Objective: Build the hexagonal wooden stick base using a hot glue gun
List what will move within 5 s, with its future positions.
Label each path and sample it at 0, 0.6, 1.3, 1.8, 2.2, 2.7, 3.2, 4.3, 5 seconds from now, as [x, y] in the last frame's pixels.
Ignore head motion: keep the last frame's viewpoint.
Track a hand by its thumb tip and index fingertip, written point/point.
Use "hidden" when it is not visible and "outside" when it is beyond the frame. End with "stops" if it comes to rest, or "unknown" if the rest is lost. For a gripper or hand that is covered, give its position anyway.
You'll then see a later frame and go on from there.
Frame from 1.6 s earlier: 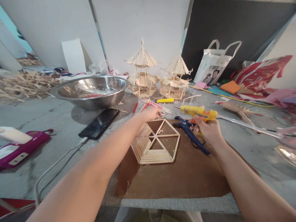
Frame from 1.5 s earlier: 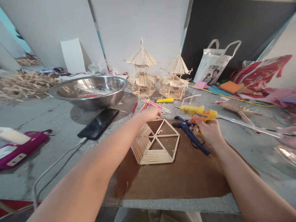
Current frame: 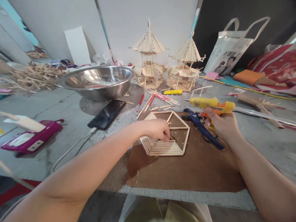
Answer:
yellow hot glue gun: [213, 105] [213, 105] [239, 99] [227, 104] [219, 106] [225, 107] [227, 109] stops
blue-handled cutter: [200, 125] [200, 125] [200, 125] [200, 125] [200, 125] [200, 125] [202, 124] [220, 101] [232, 103]
short wooden stick: [168, 141] [168, 141] [169, 140] [169, 140] [172, 135] [174, 131] [174, 120] [167, 115] [172, 122]
left hand: [167, 142]/[169, 143] [166, 142]/[171, 142] [167, 142]/[170, 142] [167, 142]/[168, 142] [170, 137]/[169, 137] [172, 134]/[171, 133] [174, 123]/[172, 123] [169, 115]/[171, 119] [176, 120]/[175, 122]
right hand: [206, 109]/[203, 114] [206, 109]/[203, 115] [228, 105]/[234, 104] [222, 108]/[225, 114] [215, 110]/[222, 109] [223, 109]/[234, 110] [202, 131]/[204, 125] [211, 115]/[208, 111] [212, 117]/[204, 106]

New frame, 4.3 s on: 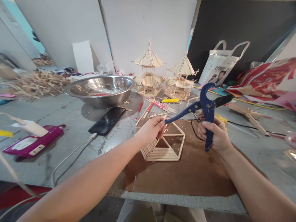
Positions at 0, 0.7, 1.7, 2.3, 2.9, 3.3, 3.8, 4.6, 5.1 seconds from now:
blue-handled cutter: [208, 111] [216, 113] [182, 128] [182, 128] [183, 125] [185, 124] [187, 122] [184, 127] [184, 127]
short wooden stick: [164, 123] [168, 129] [168, 126] [168, 126] [168, 123] [174, 133] [171, 124] stops
left hand: [167, 122]/[168, 126] [172, 127]/[171, 129] [170, 129]/[175, 128] [171, 131]/[173, 131] [171, 126]/[167, 127] [174, 132]/[171, 133] [169, 128]/[172, 129] [170, 128]/[174, 127] [171, 128]/[174, 128]
right hand: [202, 123]/[200, 120] [203, 124]/[196, 115] [187, 138]/[181, 124] [188, 138]/[182, 124] [179, 136]/[183, 122] [179, 135]/[184, 121] [184, 132]/[187, 118] [186, 137]/[183, 122] [186, 137]/[182, 122]

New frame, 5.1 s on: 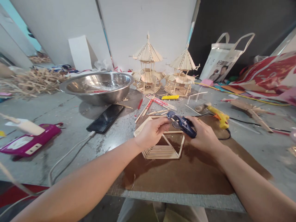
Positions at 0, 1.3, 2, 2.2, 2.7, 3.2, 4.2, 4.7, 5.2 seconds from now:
blue-handled cutter: [184, 124] [184, 124] [186, 120] [192, 116] [188, 118] [187, 120] [188, 118] [184, 123] [184, 124]
short wooden stick: [171, 121] [172, 122] [172, 122] [170, 129] [167, 143] [165, 144] [171, 136] [171, 123] [171, 122]
left hand: [171, 125]/[174, 125] [171, 126]/[175, 127] [171, 125]/[174, 127] [169, 130]/[167, 132] [166, 145]/[165, 144] [164, 144]/[164, 146] [169, 138]/[167, 138] [170, 127]/[168, 132] [172, 127]/[171, 130]
right hand: [187, 134]/[183, 119] [191, 135]/[184, 121] [189, 130]/[187, 122] [191, 124]/[194, 117] [188, 126]/[191, 117] [185, 129]/[190, 119] [186, 127]/[190, 116] [187, 130]/[186, 117] [188, 132]/[186, 119]

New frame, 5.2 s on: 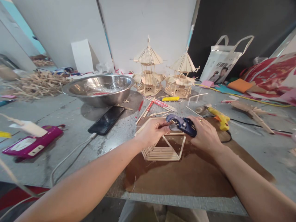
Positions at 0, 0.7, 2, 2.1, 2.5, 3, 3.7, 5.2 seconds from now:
blue-handled cutter: [184, 125] [184, 126] [189, 122] [187, 124] [184, 129] [184, 134] [191, 122] [182, 127]
short wooden stick: [171, 124] [169, 126] [169, 128] [169, 126] [171, 132] [174, 138] [177, 137] [168, 129]
left hand: [172, 129]/[171, 132] [171, 130]/[170, 133] [173, 129]/[169, 127] [173, 127]/[169, 125] [174, 129]/[172, 127] [171, 141]/[174, 140] [175, 140]/[179, 136] [174, 132]/[170, 136]
right hand: [189, 133]/[186, 120] [189, 134]/[186, 123] [190, 130]/[190, 118] [186, 132]/[186, 121] [184, 135]/[183, 124] [184, 141]/[181, 128] [185, 132]/[188, 118] [188, 136]/[183, 123]

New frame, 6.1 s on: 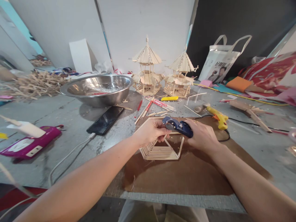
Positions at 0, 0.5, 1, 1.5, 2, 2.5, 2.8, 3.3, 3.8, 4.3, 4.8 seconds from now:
blue-handled cutter: [180, 126] [181, 126] [180, 126] [189, 118] [188, 123] [190, 128] stops
short wooden stick: [166, 128] [167, 128] [167, 127] [168, 133] [167, 143] [166, 145] stops
left hand: [173, 131]/[169, 135] [173, 130]/[169, 134] [173, 130]/[171, 133] [169, 135]/[167, 137] [165, 145]/[167, 145] [162, 146]/[167, 147] [163, 147]/[167, 148] [161, 146]/[168, 148] [161, 146]/[168, 149] [160, 146]/[167, 147] [162, 148]/[166, 147]
right hand: [188, 136]/[183, 124] [187, 135]/[184, 125] [184, 134]/[183, 126] [187, 125]/[195, 118] [186, 126]/[192, 119] [178, 143]/[170, 143] [179, 147]/[170, 148] [179, 147]/[169, 148] [179, 147]/[169, 147] [188, 131]/[181, 130] [217, 118]/[226, 120]

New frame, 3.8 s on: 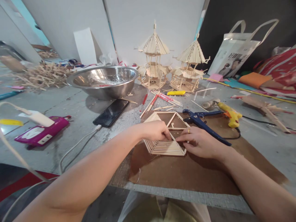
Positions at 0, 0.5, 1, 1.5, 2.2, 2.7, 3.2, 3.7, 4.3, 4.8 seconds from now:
yellow hot glue gun: [230, 112] [230, 112] [230, 111] [235, 103] [218, 108] [209, 116] [210, 116] [210, 115] [211, 116] [202, 126]
short wooden stick: [170, 141] [169, 140] [170, 140] [172, 127] [171, 115] [172, 115] [172, 116] [172, 116] [168, 114] [166, 111]
left hand: [166, 141]/[173, 144] [165, 141]/[173, 142] [167, 142]/[171, 142] [172, 131]/[171, 131] [172, 118]/[170, 121] [172, 118]/[171, 120] [173, 119]/[172, 121] [173, 119]/[172, 121] [170, 116]/[168, 116] [168, 110]/[165, 113]
right hand: [185, 142]/[174, 142] [196, 127]/[188, 125] [227, 114]/[236, 117] [234, 109]/[235, 111] [203, 119]/[202, 114] [199, 125]/[198, 125] [199, 125]/[201, 126] [200, 124]/[202, 126] [199, 124]/[202, 126] [193, 134]/[198, 133]

